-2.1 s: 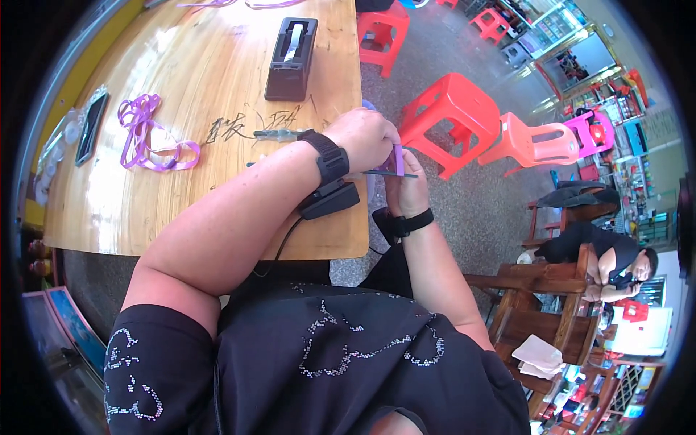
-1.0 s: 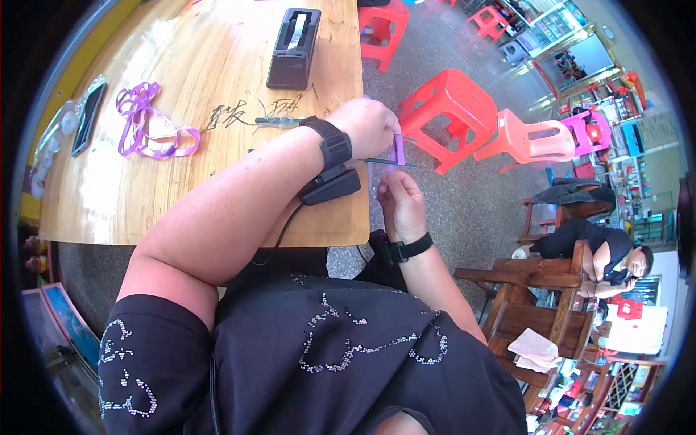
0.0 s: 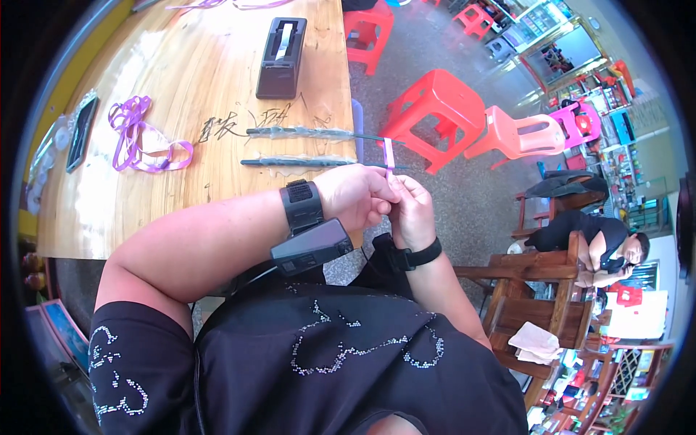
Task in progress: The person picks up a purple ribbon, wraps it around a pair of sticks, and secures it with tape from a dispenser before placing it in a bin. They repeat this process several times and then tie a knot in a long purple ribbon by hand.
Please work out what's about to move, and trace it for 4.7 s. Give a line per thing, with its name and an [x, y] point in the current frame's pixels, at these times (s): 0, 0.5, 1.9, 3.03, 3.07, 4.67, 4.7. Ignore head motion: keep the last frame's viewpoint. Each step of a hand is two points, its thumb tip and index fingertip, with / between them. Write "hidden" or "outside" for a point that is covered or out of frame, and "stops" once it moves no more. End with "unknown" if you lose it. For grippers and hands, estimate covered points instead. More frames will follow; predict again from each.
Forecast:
right hand: [395, 177]/[386, 183] [427, 93]/[413, 95] [339, 83]/[338, 86] [416, 135]/[397, 152] [411, 135]/[387, 150] [396, 149]/[382, 156] [398, 148]/[385, 155]

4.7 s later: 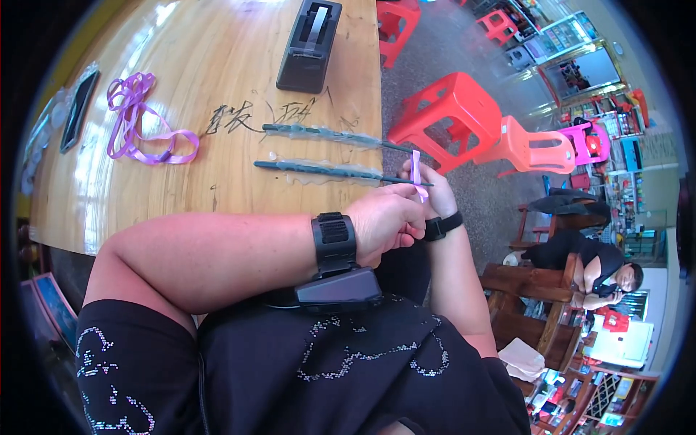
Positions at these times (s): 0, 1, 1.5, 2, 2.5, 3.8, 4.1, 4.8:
purple ribbon: [416, 172] [429, 253] [421, 266] [416, 229] [405, 237] [371, 277] hidden hidden
left hand: [423, 222]/[427, 205] [431, 220]/[438, 208] [413, 252]/[424, 240] [411, 203]/[404, 206] [401, 218]/[395, 215] [372, 288]/[375, 282] [365, 282]/[383, 257] [189, 140]/[186, 126]
right hand: [421, 159]/[406, 165] [436, 229]/[423, 229] [422, 242]/[412, 246] [395, 251]/[384, 252] [404, 254]/[392, 252] [372, 287]/[355, 280] [365, 272]/[360, 280] [397, 254]/[389, 249]

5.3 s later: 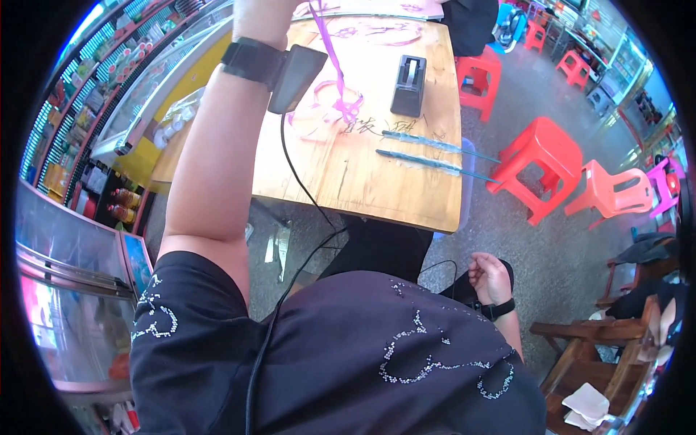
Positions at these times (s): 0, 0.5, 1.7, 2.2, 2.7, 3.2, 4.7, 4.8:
purple ribbon: [332, 60] [378, 167] [487, 210] [510, 203] [496, 158] [494, 155] [469, 185] [469, 179]
purple ribbon: [324, 115] [316, 101] stops
left hand: outside [462, 224]/[463, 221] [481, 202]/[506, 179] [485, 168]/[488, 159] [471, 153]/[478, 147] [467, 152]/[479, 152] [464, 158]/[478, 157] [463, 160]/[477, 157]
right hand: [481, 257]/[476, 255] [462, 249]/[462, 207] [519, 229]/[512, 229] [529, 198]/[525, 200] [508, 157]/[506, 163] [500, 145]/[498, 152] [461, 222]/[461, 225] [471, 212]/[472, 211]

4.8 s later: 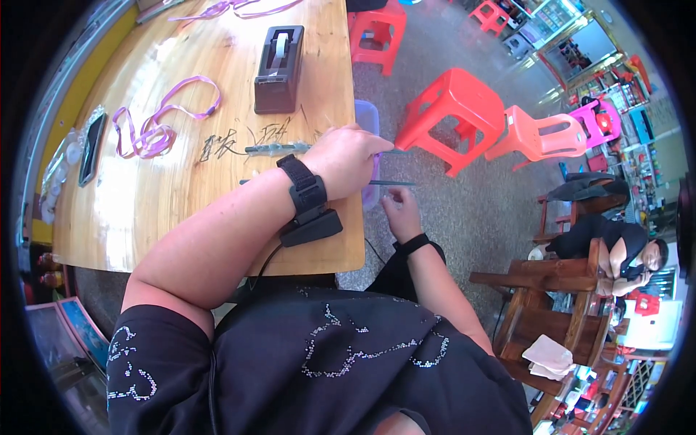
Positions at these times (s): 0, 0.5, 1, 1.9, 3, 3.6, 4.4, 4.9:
left hand: [365, 155]/[384, 147] [375, 149]/[382, 144] [378, 146]/[382, 145] [377, 146]/[387, 144] [381, 152]/[384, 146] [378, 148]/[383, 146] [377, 141]/[381, 144] [375, 143]/[381, 144]
right hand: [385, 197]/[385, 196] [379, 178]/[383, 160] [377, 173]/[369, 163] [380, 178]/[373, 177] [379, 176]/[380, 161] [377, 171]/[380, 166] [379, 184]/[377, 177] [378, 181]/[376, 177]

